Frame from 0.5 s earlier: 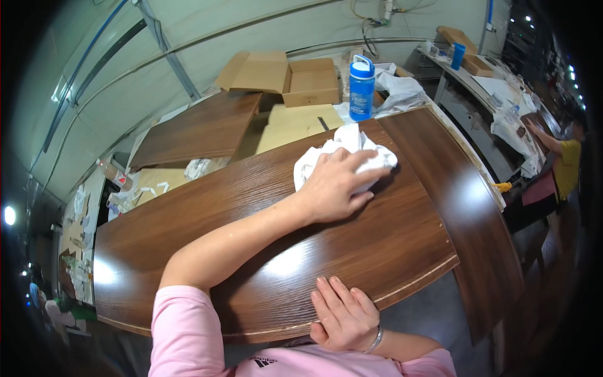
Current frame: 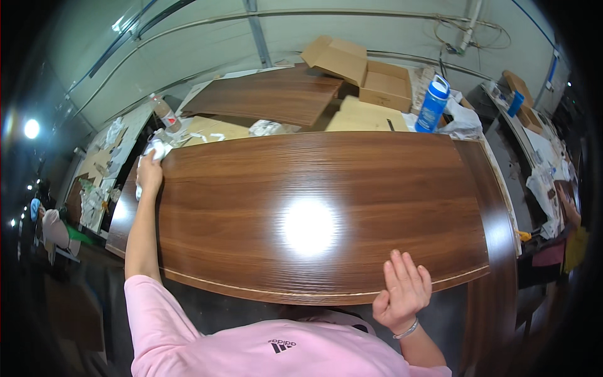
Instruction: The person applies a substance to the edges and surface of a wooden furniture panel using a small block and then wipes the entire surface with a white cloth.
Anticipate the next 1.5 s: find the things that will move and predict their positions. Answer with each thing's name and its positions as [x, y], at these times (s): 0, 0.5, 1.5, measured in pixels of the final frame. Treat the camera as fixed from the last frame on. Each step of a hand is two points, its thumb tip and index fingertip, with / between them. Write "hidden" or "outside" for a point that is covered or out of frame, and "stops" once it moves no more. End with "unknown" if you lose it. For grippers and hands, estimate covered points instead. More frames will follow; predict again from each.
white cloth: [154, 158] [177, 149] [181, 193]
left hand: [156, 160]/[153, 151] [202, 153]/[199, 137] [179, 189]/[181, 175]
right hand: [385, 288]/[389, 264] [403, 286]/[405, 259] [425, 261]/[423, 247]

